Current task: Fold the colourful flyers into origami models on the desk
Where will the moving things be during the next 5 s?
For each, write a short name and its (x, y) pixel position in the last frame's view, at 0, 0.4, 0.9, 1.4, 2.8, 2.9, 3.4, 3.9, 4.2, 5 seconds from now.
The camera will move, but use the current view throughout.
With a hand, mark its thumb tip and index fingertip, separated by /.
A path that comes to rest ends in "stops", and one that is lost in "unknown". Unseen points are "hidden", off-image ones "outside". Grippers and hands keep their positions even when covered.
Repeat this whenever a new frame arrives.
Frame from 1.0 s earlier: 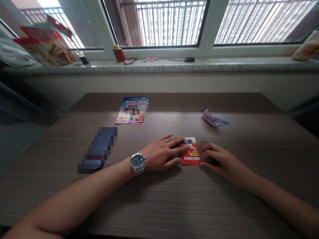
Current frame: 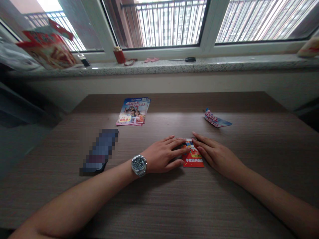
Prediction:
red and white flyer: (192, 153) (192, 153) (192, 152) (192, 151) (190, 141) (190, 141) (188, 138) (186, 141) (183, 141) (182, 140)
left hand: (183, 163)/(191, 150) (183, 162)/(192, 149) (183, 162)/(191, 149) (182, 159)/(190, 148) (181, 159)/(186, 145) (182, 158)/(186, 145) (183, 160)/(188, 145) (183, 160)/(186, 146) (182, 156)/(184, 147) (182, 150)/(181, 147)
right hand: (199, 149)/(191, 140) (202, 147)/(192, 142) (204, 146)/(194, 140) (204, 147)/(195, 141) (203, 149)/(195, 140) (203, 149)/(195, 140) (198, 158)/(189, 146) (200, 158)/(190, 149) (200, 156)/(190, 148) (201, 156)/(191, 150)

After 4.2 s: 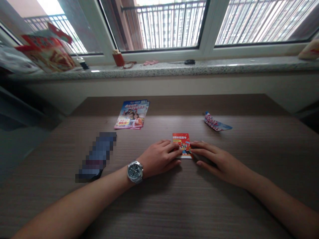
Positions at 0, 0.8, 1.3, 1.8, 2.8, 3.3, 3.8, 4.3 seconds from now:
left hand: (181, 162)/(183, 153) (180, 156)/(180, 153) (176, 156)/(190, 150) (174, 149)/(174, 147) (179, 160)/(184, 151) (183, 173)/(190, 160) (186, 179)/(194, 163) (186, 179)/(197, 162)
right hand: (200, 162)/(189, 153) (201, 162)/(191, 156) (200, 164)/(189, 158) (202, 162)/(191, 157) (203, 158)/(192, 153) (207, 157)/(199, 156) (203, 153)/(198, 152) (197, 150)/(192, 146)

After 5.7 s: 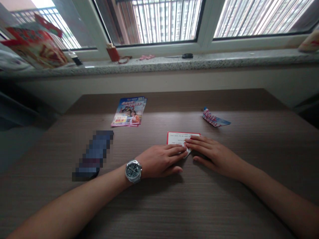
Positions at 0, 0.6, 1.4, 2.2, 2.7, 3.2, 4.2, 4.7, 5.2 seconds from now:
right hand: (196, 159)/(185, 146) (196, 159)/(185, 147) (197, 162)/(185, 148) (198, 162)/(185, 149) (198, 161)/(185, 149) (198, 161)/(186, 149) (199, 162)/(187, 156) (205, 153)/(194, 148) (207, 149)/(198, 144)

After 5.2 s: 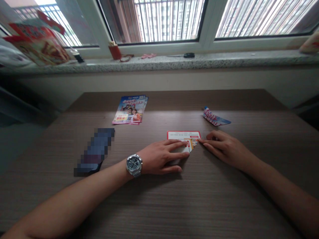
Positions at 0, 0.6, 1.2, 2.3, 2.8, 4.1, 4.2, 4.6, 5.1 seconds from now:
left hand: (181, 171)/(189, 155) (180, 170)/(189, 158) (180, 167)/(191, 155) (180, 164)/(190, 155) (179, 168)/(188, 159) (175, 157)/(183, 154) (175, 157)/(183, 154) (177, 154)/(180, 153) (178, 148)/(178, 141)
right hand: (207, 146)/(198, 142) (209, 144)/(201, 141) (208, 146)/(198, 142) (203, 162)/(189, 154) (202, 162)/(189, 155) (198, 159)/(186, 147) (198, 159)/(186, 147) (198, 161)/(186, 151) (195, 164)/(182, 153)

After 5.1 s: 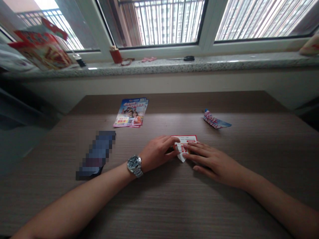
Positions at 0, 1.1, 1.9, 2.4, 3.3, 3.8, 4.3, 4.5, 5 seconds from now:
left hand: (179, 152)/(179, 144) (177, 151)/(177, 149) (178, 149)/(178, 148) (179, 149)/(178, 147) (181, 166)/(190, 153) (181, 166)/(190, 152) (181, 167)/(191, 154) (180, 170)/(189, 159) (183, 173)/(192, 159)
right hand: (196, 168)/(183, 157) (195, 171)/(183, 161) (195, 172)/(183, 161) (194, 173)/(181, 162) (200, 166)/(189, 149) (200, 166)/(189, 150) (200, 165)/(189, 151) (200, 164)/(188, 150) (199, 159)/(189, 147)

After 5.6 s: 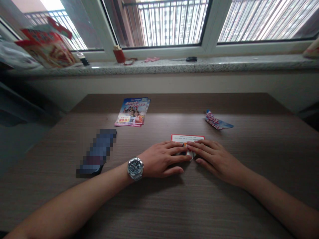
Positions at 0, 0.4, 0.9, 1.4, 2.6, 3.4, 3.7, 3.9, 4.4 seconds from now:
left hand: (183, 172)/(193, 158) (183, 173)/(192, 159) (180, 173)/(192, 162) (180, 174)/(192, 163) (177, 159)/(188, 155) (169, 148)/(174, 145) (171, 148)/(176, 143) (175, 153)/(181, 146) (182, 171)/(191, 158)
right hand: (198, 161)/(187, 148) (199, 160)/(188, 148) (199, 161)/(187, 149) (199, 163)/(187, 152) (200, 168)/(190, 162) stops

